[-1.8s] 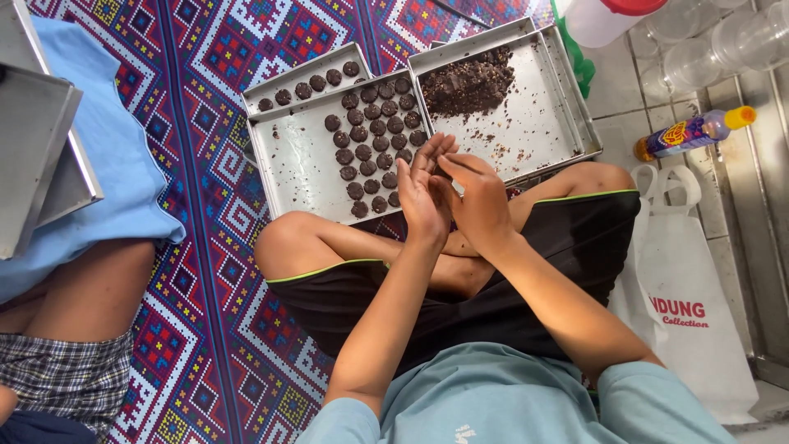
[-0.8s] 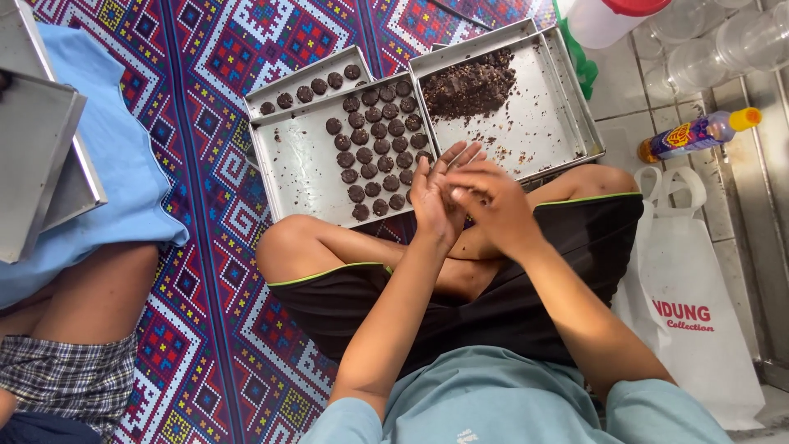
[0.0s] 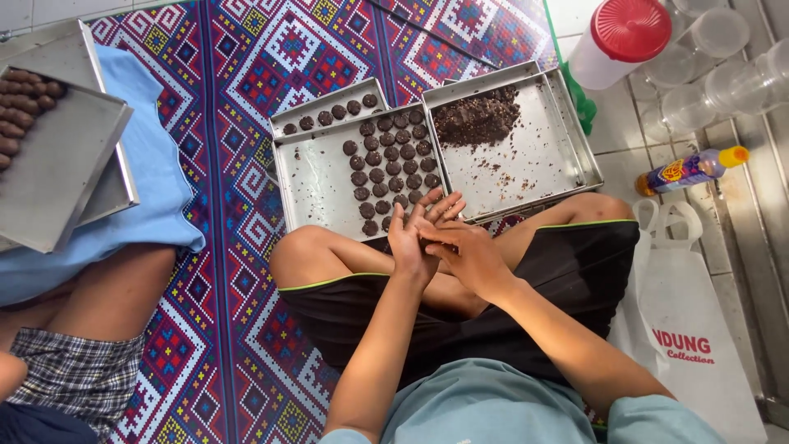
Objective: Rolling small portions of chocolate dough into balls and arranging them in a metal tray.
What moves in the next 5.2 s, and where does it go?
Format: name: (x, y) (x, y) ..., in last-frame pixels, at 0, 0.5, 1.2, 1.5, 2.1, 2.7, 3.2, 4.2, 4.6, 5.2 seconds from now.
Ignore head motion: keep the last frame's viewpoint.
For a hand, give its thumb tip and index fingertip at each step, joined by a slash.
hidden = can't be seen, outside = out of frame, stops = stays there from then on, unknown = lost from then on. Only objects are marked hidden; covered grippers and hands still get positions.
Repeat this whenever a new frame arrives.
left hand: (395, 203)/(439, 190) (395, 203)/(438, 190) (387, 207)/(427, 192) (389, 209)/(432, 193) (380, 213)/(420, 196) (387, 212)/(423, 199) stops
right hand: (426, 245)/(420, 235) (423, 243)/(417, 230) (418, 251)/(416, 244) (418, 261)/(417, 248) (416, 254)/(410, 240) (419, 251)/(407, 244) (418, 256)/(408, 239) (414, 253)/(404, 244) (423, 258)/(414, 249) (417, 254)/(407, 242)

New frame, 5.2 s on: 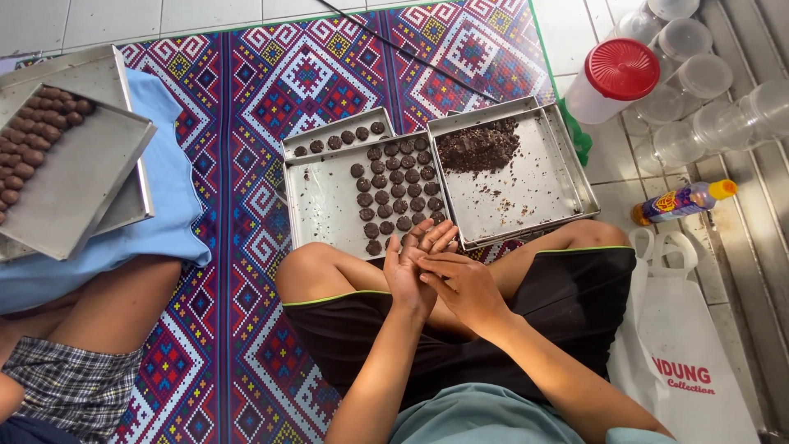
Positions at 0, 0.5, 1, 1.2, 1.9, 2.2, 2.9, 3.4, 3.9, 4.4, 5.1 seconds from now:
small chocolate dough ball: (425, 273) (419, 273) hidden hidden hidden hidden hidden hidden hidden hidden (417, 289)
left hand: (393, 237)/(431, 223) (390, 237)/(427, 220) (398, 248)/(430, 222) (383, 245)/(415, 216) (385, 252)/(417, 217) (381, 249)/(412, 215) (373, 253)/(405, 217) (384, 253)/(410, 218) (406, 259)/(429, 220) (394, 254)/(425, 222) (376, 251)/(418, 221)
right hand: (423, 274)/(414, 263) (410, 278)/(408, 260) (423, 277)/(421, 216) (417, 320)/(407, 253) (428, 286)/(423, 228) (421, 318)/(411, 251) (414, 315)/(408, 250) (407, 336)/(400, 267) (416, 325)/(406, 257) (421, 317)/(405, 247) (413, 294)/(409, 279)

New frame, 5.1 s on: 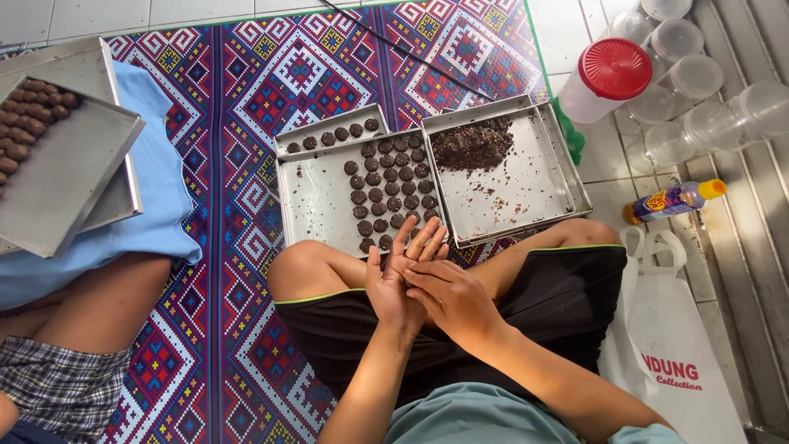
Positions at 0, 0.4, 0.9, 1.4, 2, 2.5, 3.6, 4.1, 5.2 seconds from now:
small chocolate dough ball: (412, 286) (410, 284) (411, 285) (414, 289) (416, 284) (412, 298) (419, 289) (416, 303) (425, 296)
left hand: (371, 248)/(413, 218) (373, 247)/(416, 219) (376, 245)/(422, 223) (370, 244)/(416, 222) (373, 247)/(417, 224) (373, 250)/(418, 231) (374, 253)/(418, 232) (384, 255)/(425, 237) (389, 251)/(428, 238)
right hand: (408, 291)/(405, 276) (407, 284)/(401, 273) (409, 285)/(398, 273) (411, 292)/(404, 276) (411, 287)/(404, 273) (406, 292)/(402, 289) (413, 292)/(405, 275) (416, 301)/(406, 294) (423, 299)/(411, 276)

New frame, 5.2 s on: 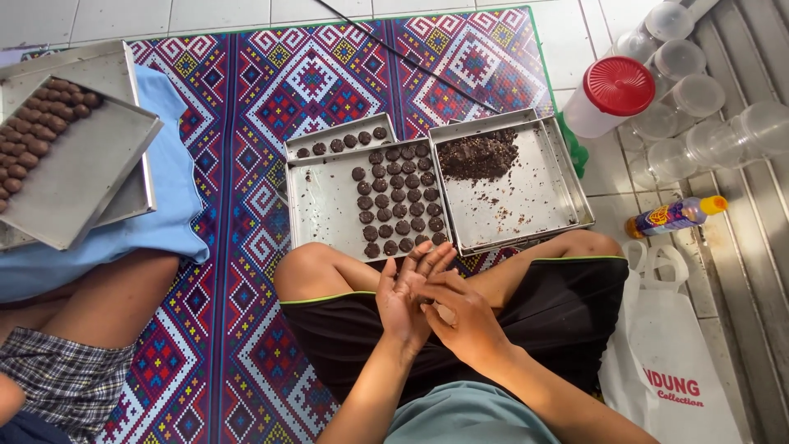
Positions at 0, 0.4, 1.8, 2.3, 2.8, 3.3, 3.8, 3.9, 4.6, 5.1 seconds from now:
left hand: (392, 258)/(430, 246) (392, 260)/(432, 248) (391, 256)/(428, 246) (391, 255)/(428, 247) (388, 258)/(426, 249) (391, 261)/(428, 249) (376, 262)/(416, 233) (395, 259)/(432, 235) (402, 274)/(431, 247) (382, 263)/(422, 232)
right hand: (424, 306)/(413, 283) (422, 307)/(415, 301) (420, 302)/(411, 280) (417, 301)/(411, 288) (415, 295)/(408, 283) (403, 300)/(398, 251) (411, 322)/(410, 263) (399, 353)/(387, 286) (420, 302)/(427, 251) (405, 339)/(413, 277)

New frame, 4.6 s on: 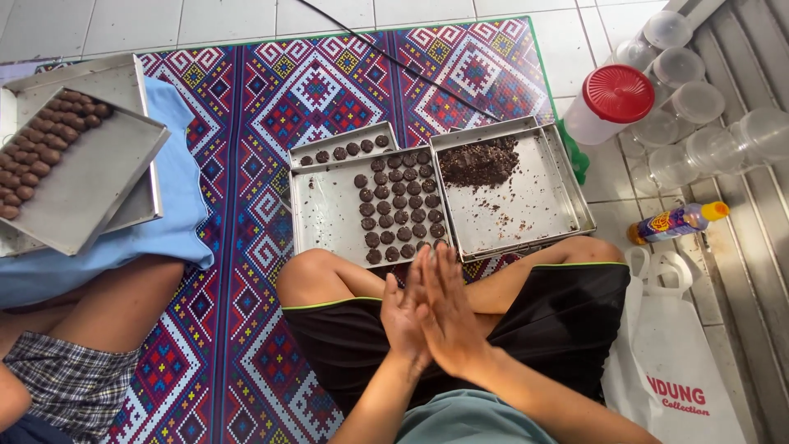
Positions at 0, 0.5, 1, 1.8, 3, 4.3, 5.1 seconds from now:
left hand: (404, 278)/(433, 252) (384, 267)/(424, 237) (408, 273)/(439, 247) (389, 270)/(424, 243) (392, 276)/(426, 252) (399, 271)/(433, 250) (402, 275)/(436, 251)
right hand: (422, 306)/(429, 255) (407, 343)/(415, 281) (407, 342)/(407, 279) (404, 352)/(400, 293) (404, 325)/(407, 271) (402, 353)/(395, 289) (402, 347)/(398, 288)

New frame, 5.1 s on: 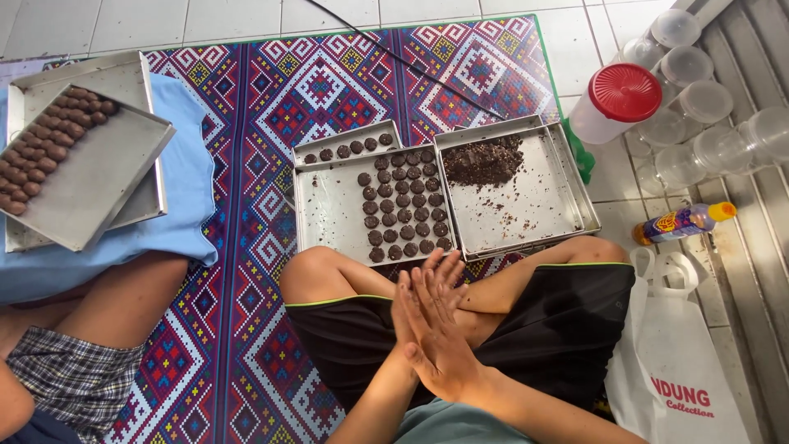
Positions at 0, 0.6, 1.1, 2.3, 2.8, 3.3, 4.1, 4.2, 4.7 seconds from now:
small chocolate dough ball: hidden hidden hidden hidden (412, 256) (413, 226) (419, 258) (420, 258) (420, 241)
left hand: (406, 273)/(440, 249) (395, 271)/(433, 247) (401, 278)/(438, 257) (399, 273)/(434, 249) (373, 217)/(417, 188) (368, 185)/(415, 148) (381, 220)/(423, 191) (382, 221)/(425, 192) (379, 206)/(422, 175)
right hand: (405, 344)/(402, 285) (424, 301)/(427, 249) (422, 312)/(430, 261) (421, 298)/(431, 249) (436, 276)/(434, 223) (422, 262)/(414, 220) (424, 287)/(419, 247) (424, 288)/(421, 250) (421, 272)/(411, 239)

